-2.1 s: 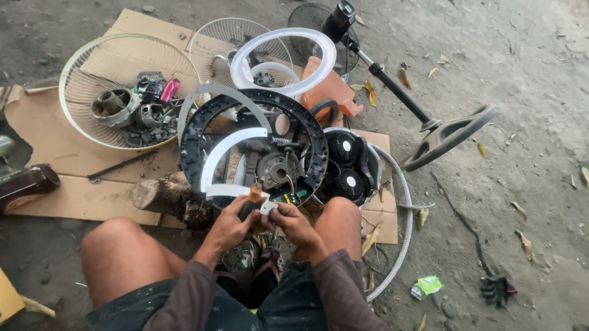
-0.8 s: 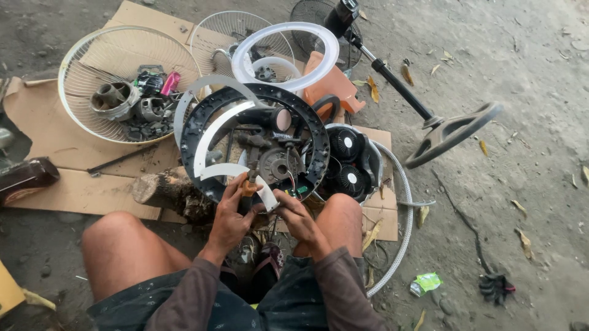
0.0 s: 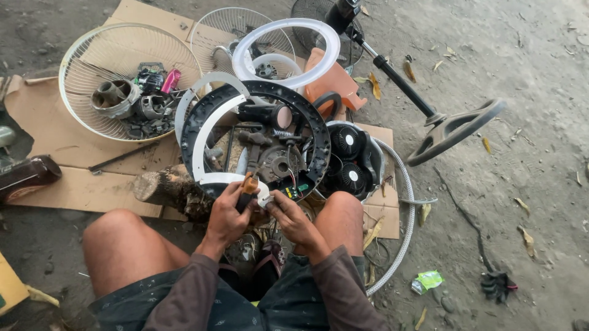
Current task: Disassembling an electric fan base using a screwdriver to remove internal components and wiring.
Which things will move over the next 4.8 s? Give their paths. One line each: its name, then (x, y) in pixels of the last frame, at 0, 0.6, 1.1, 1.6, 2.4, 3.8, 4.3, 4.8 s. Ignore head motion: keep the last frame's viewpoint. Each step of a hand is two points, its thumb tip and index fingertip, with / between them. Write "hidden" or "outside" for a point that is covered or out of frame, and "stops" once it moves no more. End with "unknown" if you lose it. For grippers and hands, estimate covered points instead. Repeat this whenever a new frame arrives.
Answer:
linked white curved LED strips: (208, 124) (207, 126) (214, 118) (214, 118) (215, 115) (199, 117) (205, 108) (204, 106)
orange-handled pliers: (248, 188) (253, 191) (255, 188) (244, 181) (243, 182) (252, 186) (267, 196) (270, 195)
left hand: (259, 201)/(260, 192) (264, 199)/(256, 190) (264, 204)/(259, 196) (254, 198)/(253, 194) (261, 192)/(259, 200) (253, 207)/(255, 198) (262, 223)/(263, 204) (259, 220)/(263, 207)
right hand: (267, 204)/(259, 199) (265, 200)/(261, 200) (263, 201)/(259, 196) (266, 199)/(261, 197) (261, 208)/(260, 200) (276, 189)/(270, 194) (288, 183)/(282, 182) (292, 181)/(286, 182)

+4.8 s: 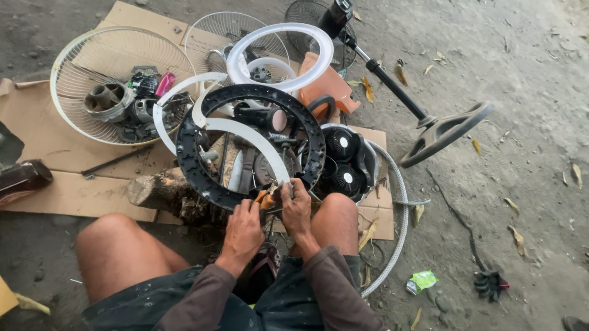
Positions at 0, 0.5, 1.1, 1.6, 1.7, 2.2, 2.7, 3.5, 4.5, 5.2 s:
linked white curved LED strips: (198, 110) (192, 115) (192, 119) (191, 115) (192, 114) (192, 115) (190, 117) (187, 114) (213, 73) (226, 79)
orange-handled pliers: (265, 199) (266, 206) (264, 208) (257, 192) (254, 190) (257, 196) (244, 184) (240, 187) (212, 179) (204, 182)
left hand: (254, 223)/(258, 211) (259, 230)/(264, 230) (250, 237)/(262, 232) (268, 205)/(260, 196) (266, 203)/(256, 195) (260, 207)/(256, 201) (249, 196)/(245, 192) (257, 202)/(250, 197) (227, 196)/(224, 193) (219, 192)/(214, 195)
right hand: (287, 184)/(281, 186) (284, 188)/(279, 189) (283, 191)/(280, 192) (272, 199)/(264, 198) (268, 205)/(259, 200) (263, 211)/(261, 209) (262, 206)/(255, 205) (274, 197)/(263, 191) (319, 122)/(350, 113) (296, 184)/(293, 195)

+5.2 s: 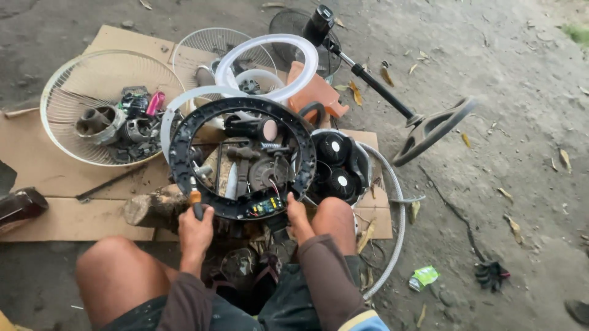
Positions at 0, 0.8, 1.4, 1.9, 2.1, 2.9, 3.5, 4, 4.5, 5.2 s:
black plastic ring housing with circuit board: (242, 158) (275, 111) (271, 102) (254, 113) (256, 111) (265, 113) (262, 106) (256, 104) (261, 103) (266, 130)
orange-handled pliers: (195, 199) (224, 205) (231, 196) (233, 205) stops
long screwdriver with dark handle: hidden hidden hidden (258, 221) (256, 222) (252, 228) (233, 226) (234, 226) (232, 221) (203, 225)
left hand: (211, 208)/(207, 211) (234, 224)/(226, 223) (235, 224)/(232, 211) (257, 248)/(261, 224) (259, 251)/(261, 227) (262, 256)/(258, 243) (236, 240)/(229, 225) (238, 237)/(234, 221) (232, 232)/(227, 219) (190, 234)/(184, 226)
right hand: (289, 193)/(287, 204) (311, 180)/(313, 179) (302, 182)/(308, 178) (291, 197)/(294, 189) (290, 196)/(294, 189) (292, 195)/(296, 186) (292, 195)/(293, 192) (290, 196)/(290, 196) (292, 197)/(293, 195) (288, 201)/(291, 193)

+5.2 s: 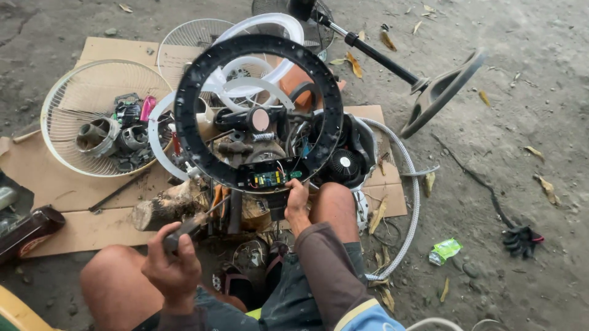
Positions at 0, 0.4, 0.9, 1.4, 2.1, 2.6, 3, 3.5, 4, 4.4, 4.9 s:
black plastic ring housing with circuit board: (259, 114) (249, 139) (240, 142) (243, 142) (241, 140) (241, 141) (240, 140) (241, 138) stops
long screwdriver with dark handle: (194, 223) (187, 222) (194, 216) (200, 212) (217, 217) (212, 207) (238, 186) (248, 177) (251, 175) (256, 171) (259, 168)
left hand: (181, 234)/(175, 226) (159, 241)/(158, 231) (156, 236)/(160, 225) (170, 231)/(172, 221) (197, 226)/(194, 219) (212, 214)/(200, 199) (244, 190)/(240, 173) (253, 180)/(252, 164) (255, 178)/(255, 161) (260, 171)/(260, 156) (260, 170)/(262, 155)
right hand: (291, 185)/(293, 176) (285, 190)/(283, 191) (280, 174)/(268, 167) (275, 181)/(274, 172) (261, 204)/(268, 208) (260, 205)/(282, 206) (257, 204)/(282, 206) (256, 201)/(277, 204) stops

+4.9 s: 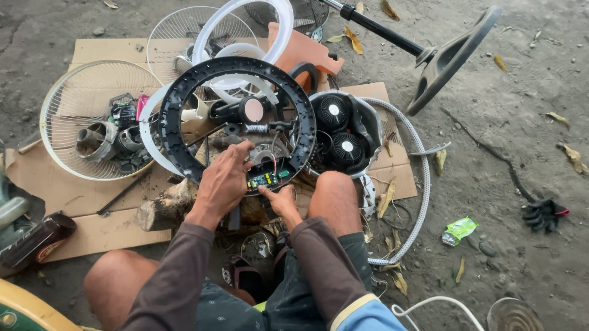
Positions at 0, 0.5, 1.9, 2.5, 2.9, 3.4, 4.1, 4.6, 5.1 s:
left hand: (251, 162)/(251, 146) (254, 161)/(255, 147) (256, 153)/(253, 144) (255, 151)/(252, 142) (250, 158)/(246, 147) (259, 159)/(252, 146) (267, 148)/(265, 150) (248, 144)/(247, 144) (270, 152)/(269, 154)

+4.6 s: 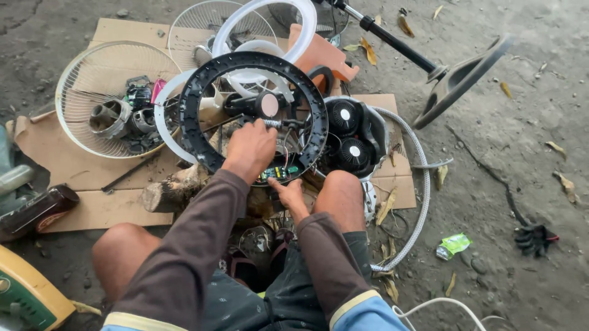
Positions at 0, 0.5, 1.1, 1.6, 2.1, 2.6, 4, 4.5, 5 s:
left hand: (267, 136)/(265, 136) (288, 146)/(285, 148) (285, 152)/(277, 142) (276, 140)/(275, 142) (282, 138)/(282, 138) (277, 136)/(278, 146) (279, 130)/(279, 139) (276, 133)/(276, 137) (275, 149)/(273, 148)
right hand: (270, 179)/(292, 183) (273, 182)/(293, 182) (273, 170)/(293, 144) (273, 172)/(286, 149) (273, 174)/(281, 154) (273, 175)/(277, 158) (276, 175)/(271, 169) (275, 173)/(266, 165) (273, 170)/(271, 169)

